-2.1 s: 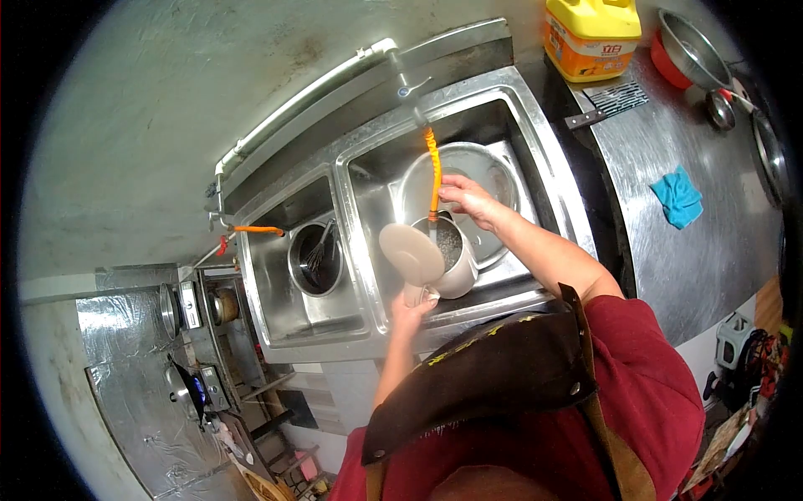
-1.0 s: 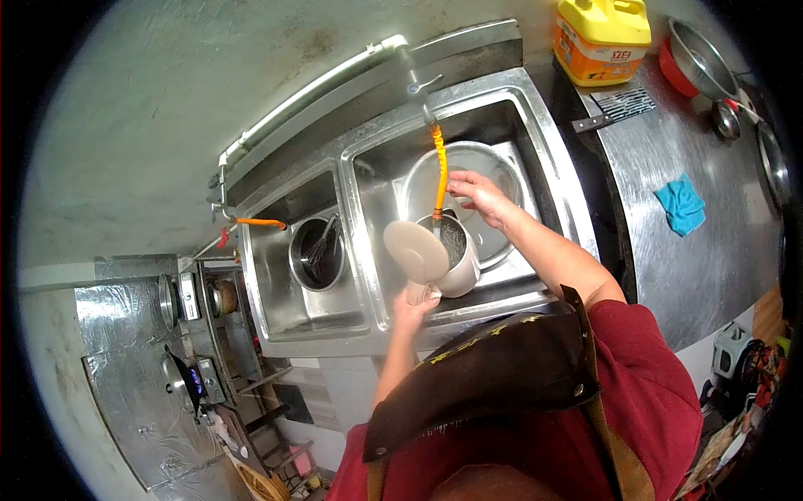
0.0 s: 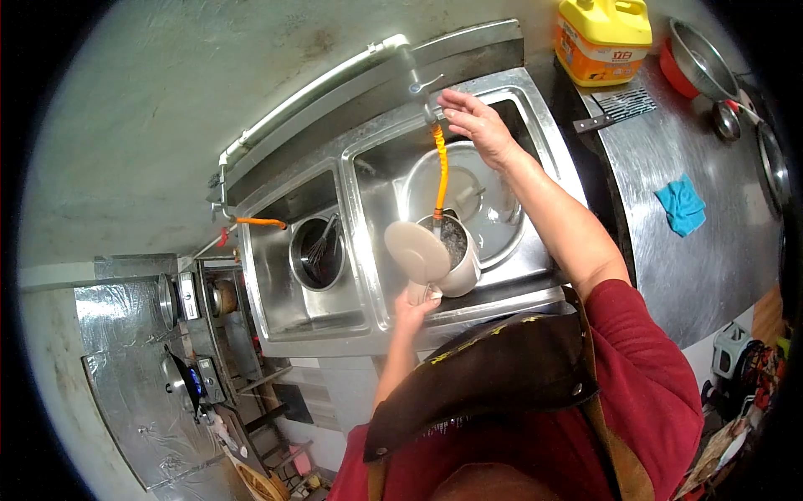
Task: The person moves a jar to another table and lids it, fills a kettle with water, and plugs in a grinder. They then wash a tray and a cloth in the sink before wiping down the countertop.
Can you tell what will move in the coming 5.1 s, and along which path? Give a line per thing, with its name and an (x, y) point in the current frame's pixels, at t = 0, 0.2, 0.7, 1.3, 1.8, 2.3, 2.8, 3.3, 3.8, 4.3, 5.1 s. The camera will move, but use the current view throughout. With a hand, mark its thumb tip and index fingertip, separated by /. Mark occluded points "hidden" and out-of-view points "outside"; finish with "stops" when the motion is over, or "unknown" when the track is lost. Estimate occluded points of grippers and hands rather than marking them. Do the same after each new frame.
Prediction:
beige electric kettle: (444, 258) (445, 258) (443, 258) (442, 261) (445, 263) (576, 309) (773, 271) hidden hidden hidden hidden
left hand: (439, 300)/(430, 285) (438, 300)/(430, 286) (437, 301)/(430, 287) (431, 294)/(427, 277) (414, 297)/(412, 283) (540, 362)/(537, 340) (742, 350)/(752, 327) (781, 280)/(781, 267) unknown
right hand: (450, 113)/(446, 93) (446, 112)/(447, 91) (446, 82)/(444, 73) (435, 163)/(444, 134) (593, 316)/(600, 294) (673, 397)/(687, 378) unknown

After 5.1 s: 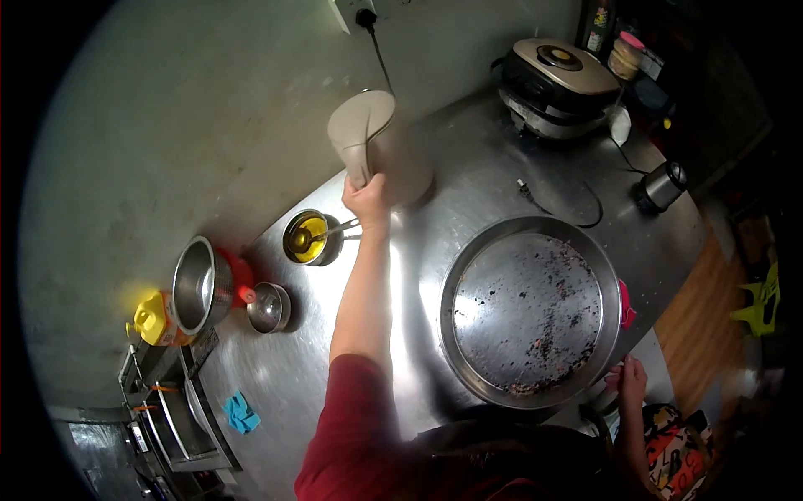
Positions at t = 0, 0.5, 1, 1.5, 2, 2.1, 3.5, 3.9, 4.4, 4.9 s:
beige electric kettle: (380, 148) (395, 139) (398, 147) stops
steel and black electric grinder: (660, 185) (660, 185) (660, 185) (667, 184) (693, 196) (694, 200) (749, 184) (741, 165) (750, 177) hidden
left hand: (378, 173)/(371, 170) (411, 190)/(383, 188) (441, 222)/(424, 203) (587, 252)/(577, 239) (590, 194)/(580, 194) (593, 192)/(582, 192) (698, 139)/(693, 135) (770, 187)/(771, 180) (730, 188)/(727, 188) unknown
right hand: (630, 356)/(622, 360) (630, 367)/(624, 367) (658, 320)/(662, 313) (671, 187)/(687, 165) (701, 199)/(711, 175) (700, 205)/(709, 179) (768, 178)/(755, 166) (761, 171)/(749, 165) (769, 165)/(755, 153) unknown

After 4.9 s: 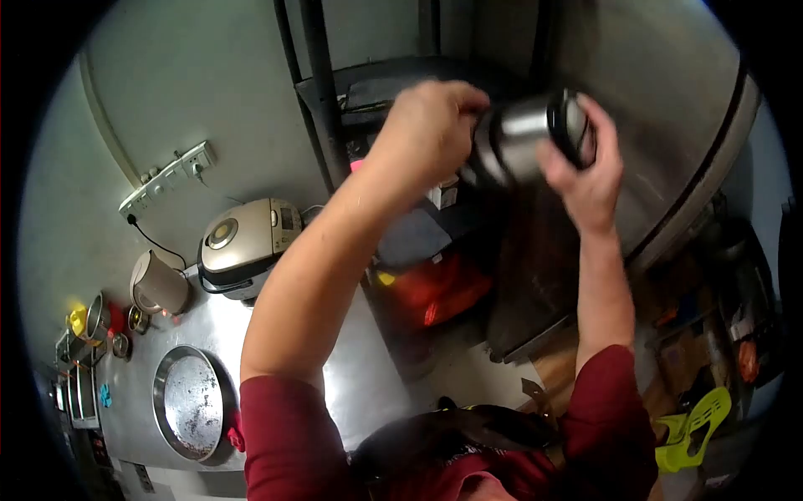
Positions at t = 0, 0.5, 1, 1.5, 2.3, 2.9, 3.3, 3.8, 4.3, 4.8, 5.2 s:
round steel tray with crumbs: (189, 402) (189, 402) (189, 402) (188, 403) (188, 414) outside outside outside outside outside outside
steel and black electric grinder: (529, 138) (489, 50) hidden hidden hidden hidden hidden hidden hidden hidden hidden
pink cloth: (235, 433) (235, 433) (235, 433) (235, 433) (255, 381) (335, 385) (206, 468) (241, 439) (315, 429) (278, 403) (245, 371)
left hand: (470, 119)/(477, 98) (471, 79)/(468, 69) (446, 285)/(440, 262) (202, 459)/(210, 461) (204, 467)/(205, 466) outside outside outside outside outside outside
right hand: (536, 148)/(574, 98) (478, 32)/(506, 18) (517, 78)/(526, 54) (281, 431)/(268, 421) (255, 380)/(253, 370) (327, 401)/(322, 390) (213, 479)/(207, 476) (240, 448)/(235, 433) (306, 445)/(304, 439) (283, 419)/(274, 406) (246, 392)/(242, 379)

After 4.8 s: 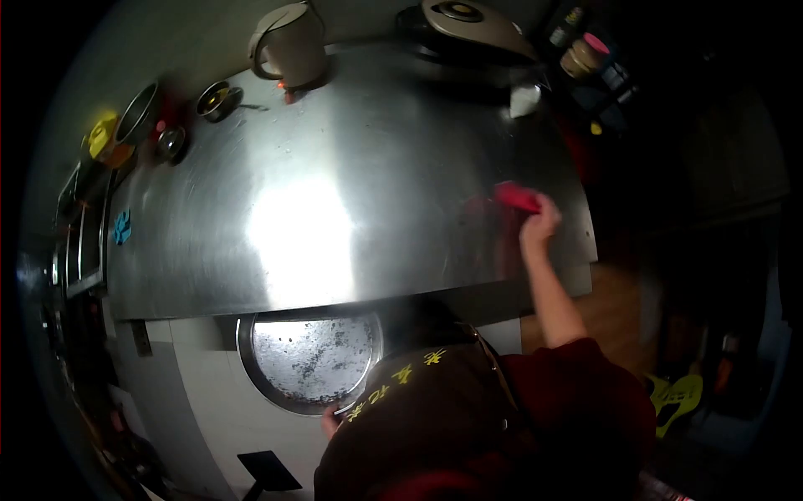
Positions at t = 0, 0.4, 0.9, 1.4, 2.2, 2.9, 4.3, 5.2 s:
round steel tray with crumbs: (310, 357) (303, 353) (301, 358) (298, 353) (289, 335) (284, 346) (288, 354) (289, 359)
pink cloth: (517, 197) (444, 159) (383, 273) (380, 257) (429, 115) (444, 88) (395, 88) (387, 83)
left hand: (339, 409)/(339, 408) (339, 405)/(339, 404) (337, 408)/(332, 405) (328, 398)/(329, 398) (336, 383)/(338, 385) (334, 392)/(335, 392) (333, 398)/(335, 396) (338, 401)/(339, 401)
right hand: (534, 213)/(530, 196) (446, 182)/(445, 166) (401, 265)/(391, 258) (389, 242)/(381, 236) (442, 110)/(440, 99) (425, 90)/(428, 81) (412, 78)/(424, 77) (386, 88)/(387, 77)

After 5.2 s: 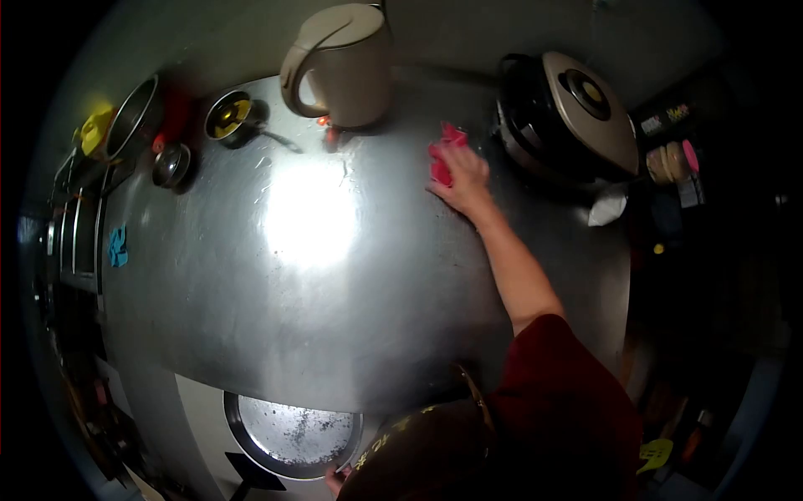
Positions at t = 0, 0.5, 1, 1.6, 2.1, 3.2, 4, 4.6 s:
round steel tray with crumbs: (294, 435) (291, 435) (293, 434) (295, 432) (294, 431) (300, 419) (297, 413) (289, 409)
pink cloth: (447, 155) (592, 228) (516, 182) (468, 127) (569, 218) (478, 175) (352, 293) (325, 318)
left hand: (335, 465)/(335, 464) (335, 461)/(333, 460) (338, 464)/(334, 463) (338, 467)/(335, 463) (338, 467)/(328, 462) (322, 462)/(320, 459) (320, 463)/(316, 455) (320, 456)/(316, 450)
right hand: (445, 165)/(450, 149) (584, 233)/(592, 223) (516, 194)/(513, 188) (469, 149)/(456, 137) (566, 228)/(564, 210) (477, 191)/(475, 172) (355, 318)/(336, 311) (331, 346)/(311, 337)

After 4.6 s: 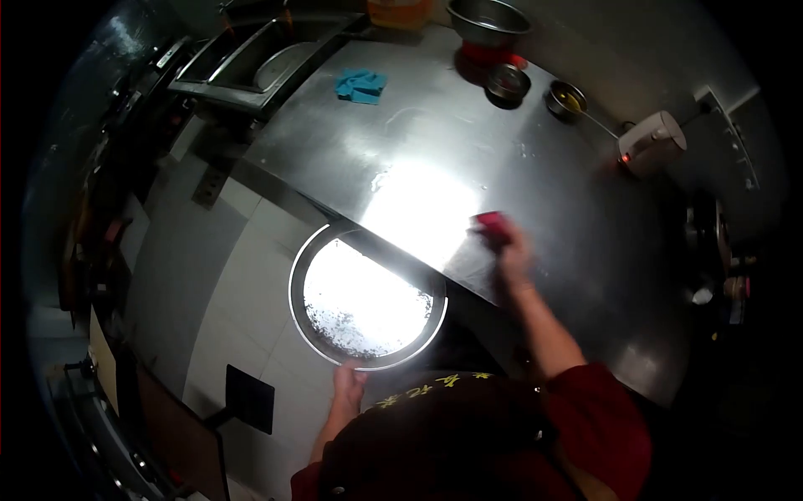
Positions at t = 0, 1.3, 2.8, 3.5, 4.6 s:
round steel tray with crumbs: (368, 297) (183, 182) (175, 115) (202, 95) (195, 97)
pink cloth: (492, 228) (334, 99) stops
left hand: (358, 362)/(356, 355) (180, 233)/(181, 234) (157, 125)/(159, 122) (199, 86)/(202, 86) (189, 89)/(192, 91)
right hand: (505, 239)/(497, 220) (257, 90)/(266, 79) (192, 115)/(194, 117) (198, 110)/(196, 113) (192, 113)/(192, 113)

